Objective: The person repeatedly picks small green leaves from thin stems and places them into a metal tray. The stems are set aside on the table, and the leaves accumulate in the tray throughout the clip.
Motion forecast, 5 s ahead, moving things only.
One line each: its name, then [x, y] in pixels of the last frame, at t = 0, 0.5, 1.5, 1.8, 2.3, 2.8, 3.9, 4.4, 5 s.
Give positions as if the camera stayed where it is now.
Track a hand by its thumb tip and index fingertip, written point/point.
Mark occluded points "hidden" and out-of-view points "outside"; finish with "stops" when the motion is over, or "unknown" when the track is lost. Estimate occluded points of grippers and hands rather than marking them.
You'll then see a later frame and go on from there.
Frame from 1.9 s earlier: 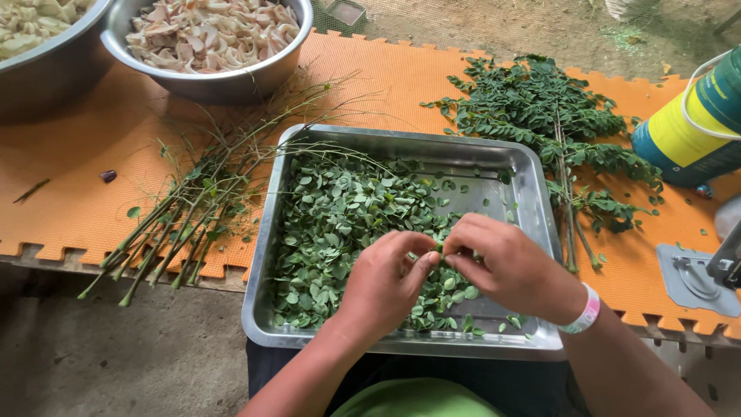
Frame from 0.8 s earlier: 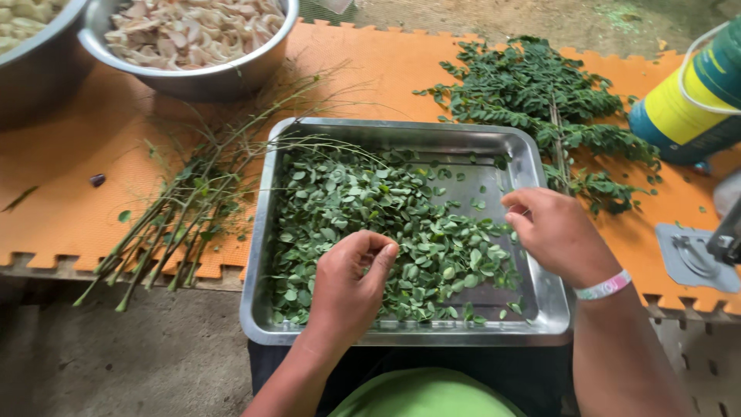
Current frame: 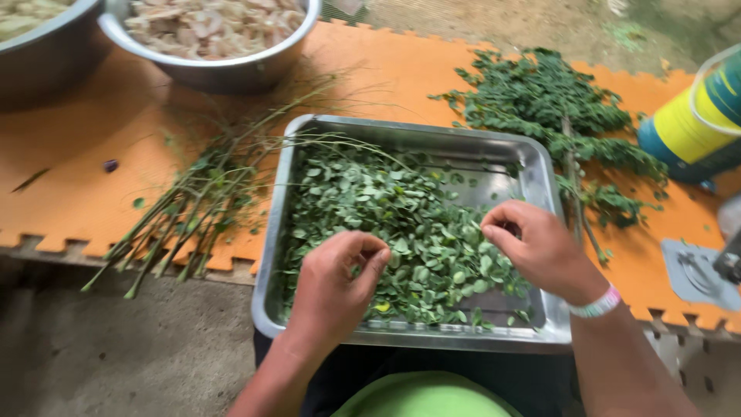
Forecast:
thin green leaf stem: hidden [415, 244] [378, 255] [405, 237] [397, 253] [384, 260] [386, 255] [388, 259] [390, 245]
left hand: [385, 254]/[380, 253] [384, 255]/[365, 220] [372, 255]/[355, 217] [365, 251]/[364, 227] [366, 262]/[358, 259] [378, 262]/[369, 259] [381, 263]/[375, 261] [382, 264]/[374, 265] [391, 252]/[384, 260]
right hand: [489, 231]/[489, 230] [424, 257]/[425, 252] [384, 267]/[384, 248] [409, 237]/[411, 239] [402, 257]/[401, 254] [394, 258]/[395, 258] [397, 256]/[391, 253] [395, 255]/[399, 256] [400, 248]/[398, 248]

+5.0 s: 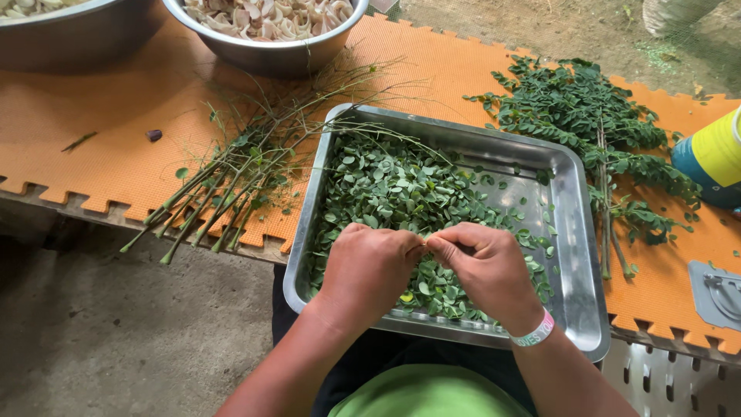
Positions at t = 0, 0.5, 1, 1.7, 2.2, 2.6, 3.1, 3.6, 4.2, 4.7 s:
thin green leaf stem: [424, 240] [404, 228] hidden hidden hidden hidden hidden hidden hidden hidden
small green leaf sprig: hidden hidden hidden hidden [497, 263] [495, 262] [478, 253] [470, 252] [465, 259] [471, 269]
left hand: [425, 246]/[417, 254] [386, 263]/[386, 243] [378, 273]/[374, 259] [437, 280]/[447, 277] [496, 292]/[486, 249] [499, 275]/[493, 250] [471, 255]/[469, 254] [461, 253]/[458, 232] [462, 267]/[448, 221] [457, 259]/[456, 239]
right hand: [432, 244]/[430, 244] [411, 229]/[407, 230] [314, 148]/[324, 145] [533, 261]/[526, 235] [511, 272]/[511, 266] [494, 276]/[497, 274] [478, 267]/[469, 255] [475, 261]/[472, 250] [466, 270]/[468, 255] [473, 272]/[477, 254]

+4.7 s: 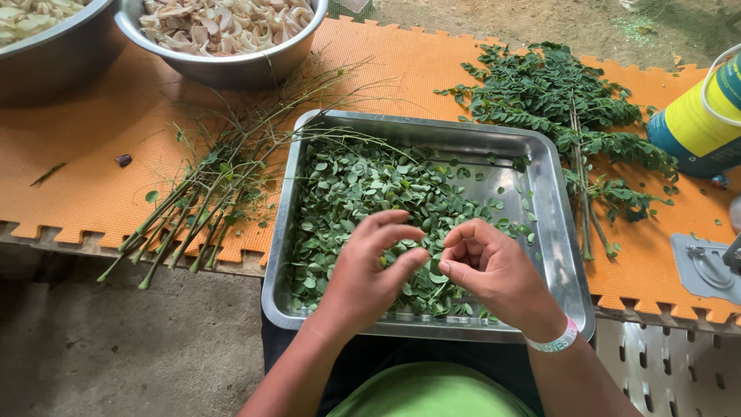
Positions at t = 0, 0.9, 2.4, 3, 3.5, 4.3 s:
left hand: [422, 254]/[419, 235] [396, 234]/[392, 233] [426, 271]/[423, 254] [420, 259]/[413, 257] [383, 249]/[377, 246] [436, 306]/[410, 290]
right hand: [443, 265]/[445, 246] [453, 269]/[443, 249] [439, 279]/[444, 276] [433, 266]/[430, 260] [437, 280]/[422, 260] [451, 260]/[451, 252]

